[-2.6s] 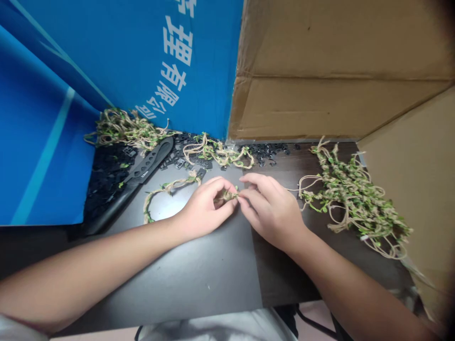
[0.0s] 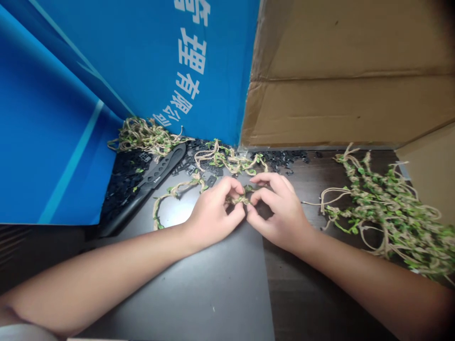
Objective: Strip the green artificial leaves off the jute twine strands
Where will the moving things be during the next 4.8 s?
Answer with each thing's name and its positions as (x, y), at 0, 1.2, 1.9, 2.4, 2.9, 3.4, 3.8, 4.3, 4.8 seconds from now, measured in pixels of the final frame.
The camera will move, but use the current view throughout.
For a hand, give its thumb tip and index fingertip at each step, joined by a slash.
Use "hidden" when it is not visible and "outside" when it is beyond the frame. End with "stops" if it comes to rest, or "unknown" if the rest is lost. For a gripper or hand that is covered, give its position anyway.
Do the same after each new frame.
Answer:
right hand: (252, 205)/(254, 206) (247, 204)/(248, 203) (249, 206)/(244, 204) (248, 209)/(250, 211) (246, 207)/(246, 205) (250, 204)/(248, 205) (245, 208)/(249, 209) (249, 202)/(247, 199) (255, 209)/(256, 210)

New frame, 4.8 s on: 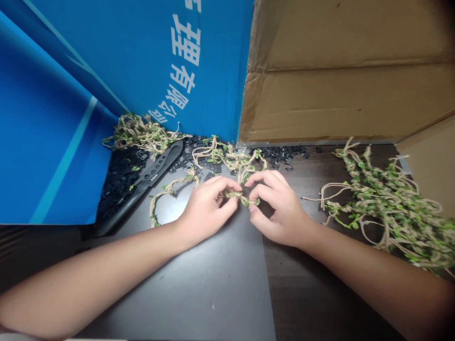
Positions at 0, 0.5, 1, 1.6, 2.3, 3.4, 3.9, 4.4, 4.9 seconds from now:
leafy jute twine strand: (234, 195) (233, 195) (235, 196) (237, 196) (241, 196) (246, 196) (243, 200) (240, 199) (232, 197)
left hand: (232, 198)/(240, 192) (235, 199)/(240, 189) (235, 198)/(239, 198) (238, 202)/(247, 195) (240, 197)/(247, 194) (241, 196)/(243, 196) (239, 195)/(239, 197) (238, 196)/(238, 199) (236, 201)/(235, 203)
right hand: (254, 206)/(255, 207) (254, 204)/(256, 206) (270, 181)/(271, 192) (282, 162)/(282, 169) (254, 200)/(247, 186) (251, 201)/(241, 193) (251, 207)/(245, 207) (248, 201)/(244, 201) (248, 201)/(245, 202)

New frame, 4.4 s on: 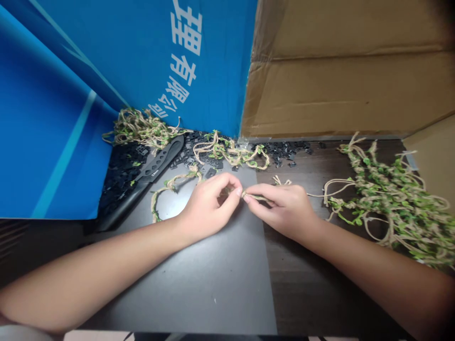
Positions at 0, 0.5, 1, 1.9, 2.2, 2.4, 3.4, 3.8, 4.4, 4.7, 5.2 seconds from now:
leafy jute twine strand: (242, 194) (233, 193) (234, 192) (237, 200) (154, 196) (154, 197) (247, 191) (249, 192) (243, 188) (242, 185) (241, 193)
left hand: (239, 192)/(240, 195) (237, 197)/(236, 198) (235, 196)/(240, 190) (243, 205)/(244, 204) (245, 200)/(244, 205) (246, 200)/(245, 204) (246, 199)/(247, 203) (250, 202)/(247, 212) (245, 197)/(247, 208) (243, 193)/(250, 196) (239, 203)/(246, 200)
right hand: (249, 196)/(245, 197) (249, 197)/(246, 198) (249, 196)/(246, 198) (247, 199)/(253, 204) (250, 193)/(255, 200) (251, 192)/(254, 198) (253, 190)/(245, 190) (255, 189)/(250, 189) (247, 199)/(242, 203) (247, 198)/(248, 206) (247, 209)/(258, 218)

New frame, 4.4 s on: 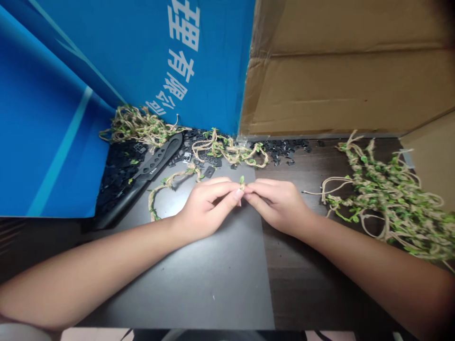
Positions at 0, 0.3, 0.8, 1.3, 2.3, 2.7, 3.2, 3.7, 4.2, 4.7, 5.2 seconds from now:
leafy jute twine strand: (242, 186) (241, 183) (239, 191) (244, 192) (238, 195) (238, 198) (241, 195) (238, 193) (233, 193) (235, 197) (233, 200)
left hand: (244, 194)/(245, 205) (241, 190)/(249, 193) (237, 201)/(244, 198) (244, 201)/(242, 205) (237, 200)/(241, 199) (241, 201)/(240, 202) (245, 198)/(244, 194) (241, 196)/(239, 196) (237, 195)/(235, 195) (240, 200)/(240, 200) (250, 206)/(244, 208)
right hand: (246, 197)/(241, 201) (245, 196)/(246, 204) (246, 206)/(257, 216) (248, 196)/(250, 197) (246, 198)/(249, 201) (248, 196)/(249, 201) (249, 194)/(249, 200) (252, 193)/(250, 195) (249, 198)/(248, 198) (249, 196)/(250, 199) (253, 197)/(253, 200)

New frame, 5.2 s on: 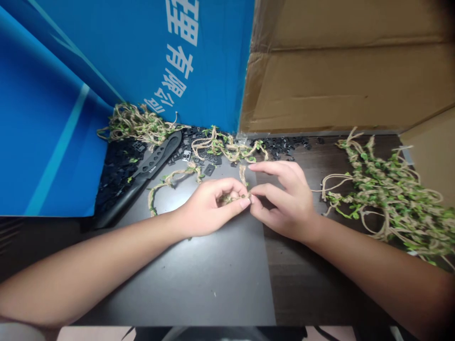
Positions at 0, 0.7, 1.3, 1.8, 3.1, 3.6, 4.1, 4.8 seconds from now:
leafy jute twine strand: (233, 198) (237, 193) (237, 194) (238, 193) (241, 188) (332, 194) (355, 149) hidden
leafy jute twine strand: (229, 147) (229, 147) (229, 147) (229, 147) (229, 147) (229, 147) (229, 147) (249, 126)
left hand: (250, 203)/(244, 205) (244, 200)/(242, 196) (238, 201)/(241, 196) (236, 197)/(238, 196) (237, 196)/(242, 191) (250, 220)/(251, 210) (234, 183)/(231, 173) (223, 116)/(216, 130)
right hand: (254, 194)/(254, 198) (252, 196)/(250, 194) (251, 197)/(249, 199) (247, 199)/(247, 196) (265, 181)/(260, 187) unknown

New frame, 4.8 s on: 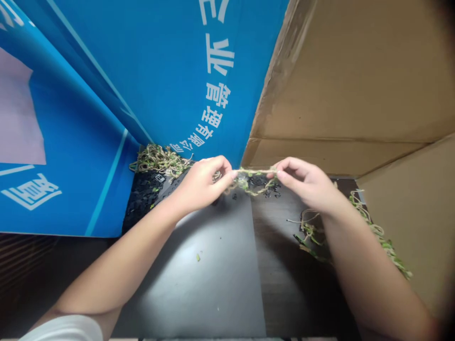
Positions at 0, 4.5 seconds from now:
leafy jute twine strand: (250, 178) (280, 214)
left hand: (235, 174)/(229, 180) (241, 222)/(234, 232)
right hand: (275, 174)/(276, 179) (330, 224)/(319, 212)

